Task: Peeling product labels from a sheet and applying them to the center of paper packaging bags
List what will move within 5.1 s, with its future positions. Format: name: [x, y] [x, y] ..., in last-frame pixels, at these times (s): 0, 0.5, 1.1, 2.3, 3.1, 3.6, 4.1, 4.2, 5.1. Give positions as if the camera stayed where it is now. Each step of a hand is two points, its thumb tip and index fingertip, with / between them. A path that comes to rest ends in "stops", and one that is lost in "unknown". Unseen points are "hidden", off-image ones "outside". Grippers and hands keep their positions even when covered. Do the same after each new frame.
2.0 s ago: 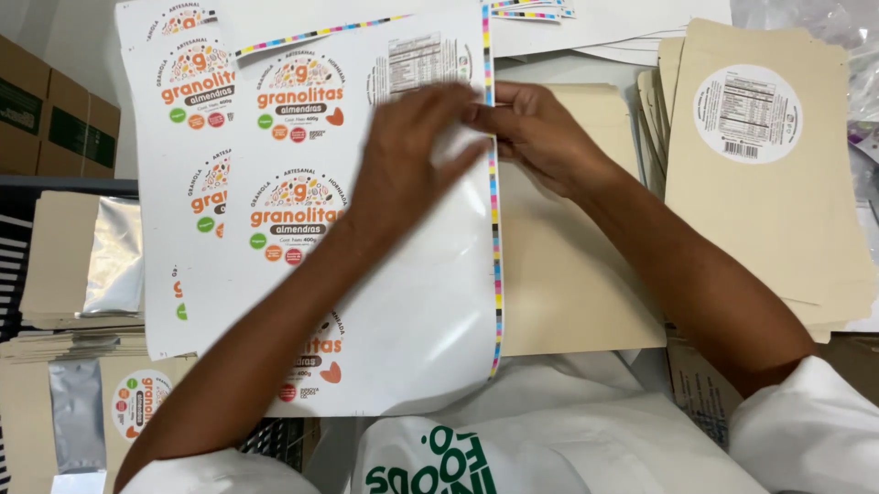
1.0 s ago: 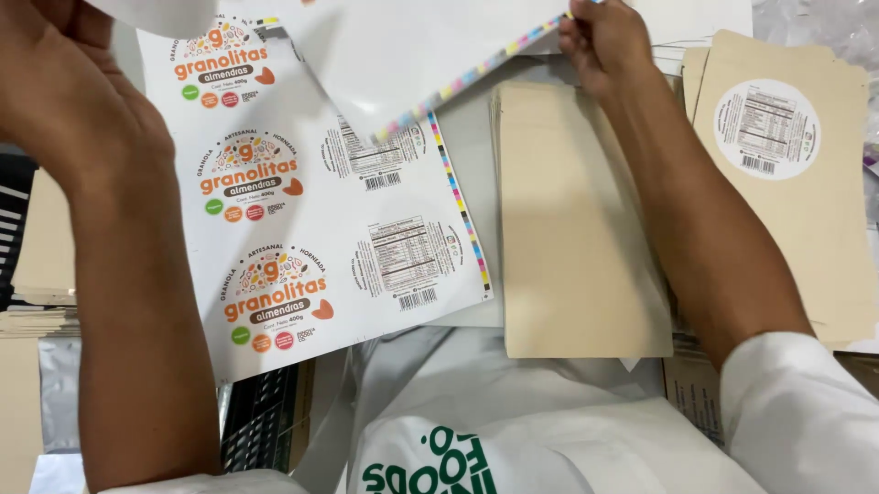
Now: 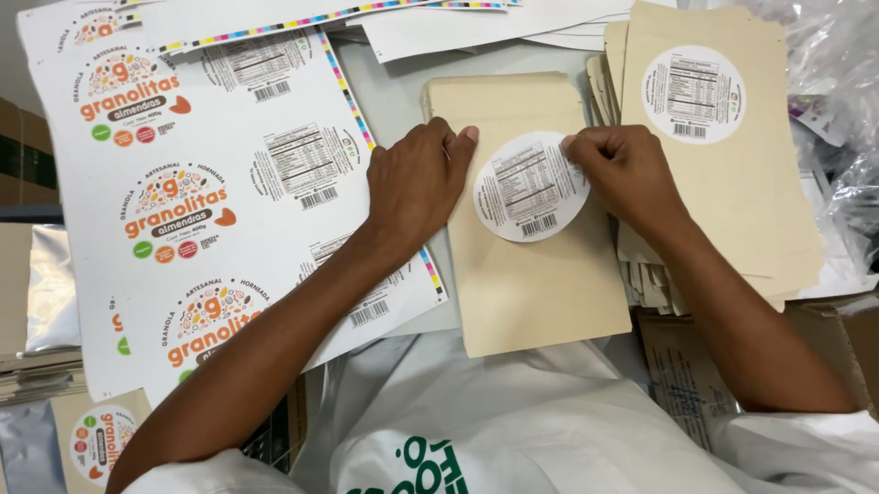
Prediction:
printed label sheet: [240, 195] [240, 195] [240, 195] [240, 195] [240, 195] [264, 195] [265, 194] [272, 203] [253, 194]
round nutrition label: [532, 187] [543, 179] [537, 187] [530, 167] [686, 99] stops
round nutrition label: [350, 274] [350, 274] [350, 274] [350, 274] [350, 274] [375, 264] [236, 207] [226, 163] [515, 164]
kraft paper bag: [529, 217] [529, 217] [529, 217] [541, 216] [708, 149] stops
left hand: [473, 133]/[450, 161] [470, 172]/[486, 142] [489, 149]/[475, 167] [471, 113]/[478, 95] [424, 307]/[423, 292] [411, 302]/[409, 290] [160, 186]/[167, 182] [169, 164]/[173, 150] [475, 127]/[465, 133]
right hand: [577, 141]/[574, 177] [596, 134]/[597, 181] [590, 157]/[588, 179] [530, 247]/[533, 180] [568, 182]/[547, 198] [419, 290]/[414, 299] [431, 297]/[442, 318] [456, 265]/[459, 269] [560, 141]/[573, 149]

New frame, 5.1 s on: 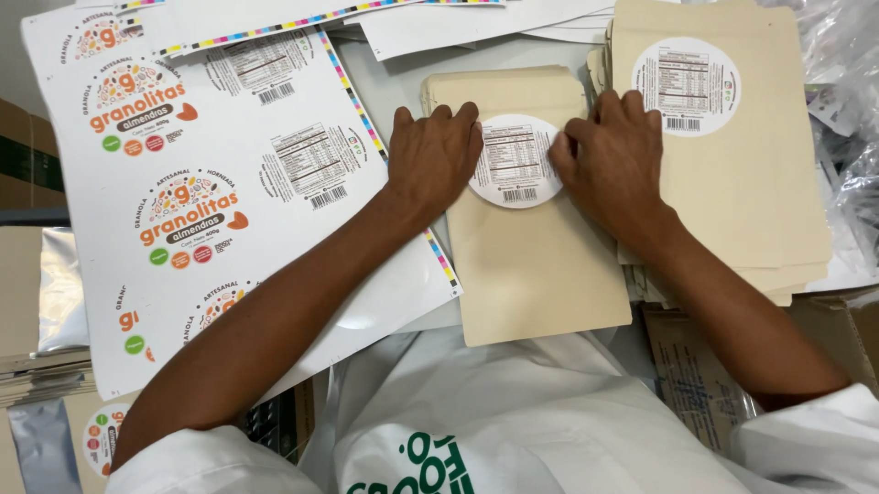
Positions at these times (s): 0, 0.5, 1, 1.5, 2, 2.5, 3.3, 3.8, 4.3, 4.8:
printed label sheet: [254, 195] [254, 195] [254, 195] [257, 192] [288, 236] [296, 235] [286, 228] [286, 228] [286, 228] [283, 238]
round nutrition label: [516, 161] [504, 161] [514, 150] [693, 94] [693, 94] [693, 94] [693, 94] [693, 94] [693, 94] hidden
round nutrition label: [313, 165] [313, 165] [313, 165] [313, 165] [334, 199] [317, 178] [520, 172] [509, 160] [505, 137] [689, 83]
kraft paper bag: [529, 206] [529, 206] [531, 197] [708, 146] [718, 144] [718, 144] [718, 144] [718, 144] [718, 144] hidden
kraft paper bag: hidden hidden hidden [526, 203] [526, 203] [526, 203] [526, 203] [526, 203] [526, 188] [702, 133]
left hand: [476, 125]/[465, 131] [465, 119]/[457, 97] [460, 83]/[453, 72] [469, 242]/[443, 239] [455, 252]/[432, 213] [292, 168]/[294, 183] [467, 136]/[453, 161] [465, 126]/[452, 84] [447, 75]/[436, 59] [463, 203]/[429, 213]
right hand: [561, 137]/[574, 145] [490, 194]/[486, 142] [595, 204]/[614, 147] [774, 104]/[809, 72] [423, 203]/[423, 210] [420, 206]/[420, 211] [554, 133]/[566, 170] [533, 131]/[564, 127] [560, 199]/[583, 138] [748, 77]/[784, 54]

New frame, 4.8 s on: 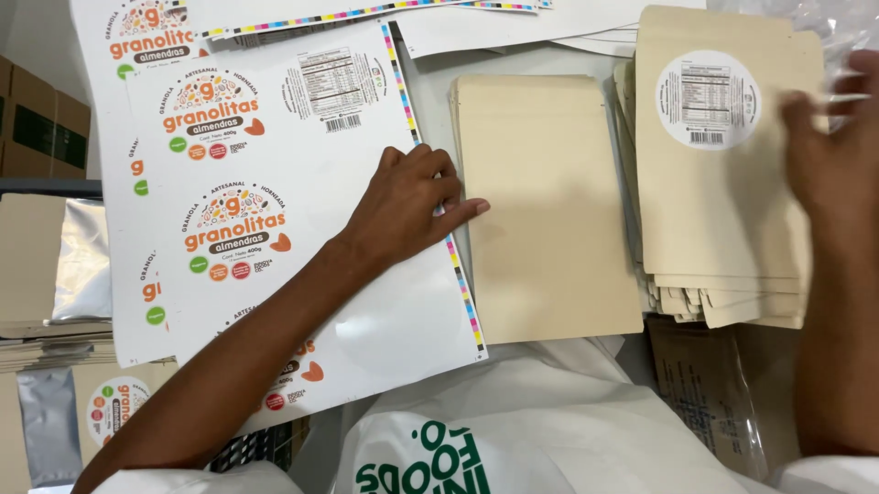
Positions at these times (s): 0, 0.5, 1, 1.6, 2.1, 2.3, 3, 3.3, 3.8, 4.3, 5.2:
printed label sheet: [305, 226] [346, 220] [358, 204] [359, 23] [345, 33] stops
printed label sheet: [130, 172] [130, 172] [130, 172] [130, 172] [130, 172] [130, 172] [130, 172] [130, 172] [130, 172] [272, 179] [276, 173]
round nutrition label: [334, 86] [390, 62] [396, 46] [222, 29] [537, 177] [542, 171] [544, 163] [548, 145] [722, 104] [730, 103] [730, 103]
round nutrition label: hidden hidden hidden [333, 249] [333, 249] [333, 249] [333, 249] [333, 249] [333, 249] [380, 241] [375, 244]
kraft paper bag: [725, 151] [743, 153] [743, 153] [743, 153] [743, 153] [743, 153] [743, 153] [743, 153] hidden hidden hidden
kraft paper bag: [545, 209] [545, 209] [545, 209] [545, 209] [545, 209] [545, 209] [545, 209] [556, 198] [732, 156] [740, 154] [740, 154]
left hand: [484, 204]/[448, 212] [462, 135]/[442, 85] [342, 46]/[348, 52] outside/[188, 58] [497, 140]/[476, 159] [504, 139]/[489, 159] [488, 121]/[488, 92] [489, 84]/[481, 69] [385, 306]/[386, 254] [432, 280]/[425, 255] [387, 264]/[388, 256]
right hand: [776, 99]/[814, 78] [456, 112]/[467, 117] [466, 109]/[477, 120] outside/[528, 1] [578, 145]/[570, 174] [574, 137]/[582, 158] [505, 246]/[490, 186] [583, 222]/[637, 143] [798, 114]/[809, 112] [435, 259]/[417, 254] [440, 267]/[422, 257]

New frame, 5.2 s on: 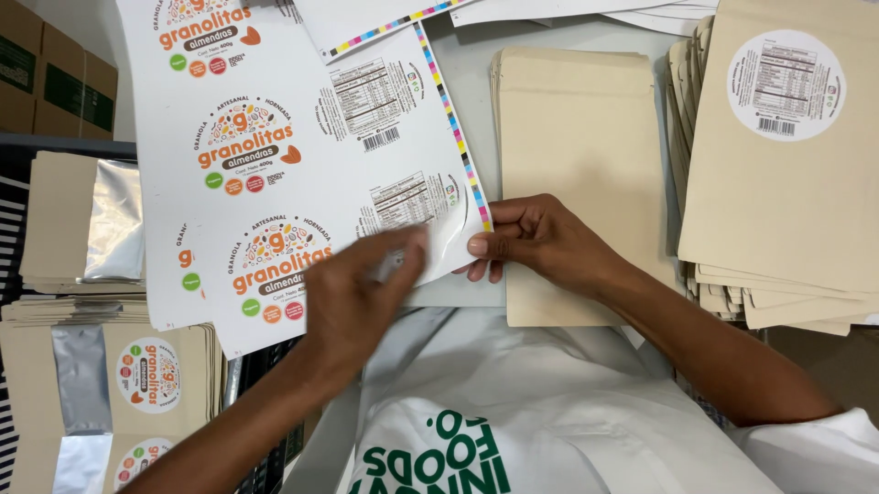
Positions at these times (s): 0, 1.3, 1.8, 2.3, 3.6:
printed label sheet: [309, 137] [310, 131] [310, 131] [310, 131] [336, 207]
round nutrition label: [409, 217] [574, 148] [585, 142] [669, 101] [811, 83]
kraft paper bag: [582, 188] [582, 188] [582, 188] [678, 165] [814, 141]
left hand: [416, 239]/[419, 231] [529, 114]/[521, 113] [519, 94]/[530, 61] [538, 112]/[523, 86] [449, 208]/[443, 197]
right hand: [470, 246]/[451, 234] [605, 118]/[617, 137] [546, 222]/[526, 169] [784, 155]/[806, 141] [460, 188]/[467, 203]

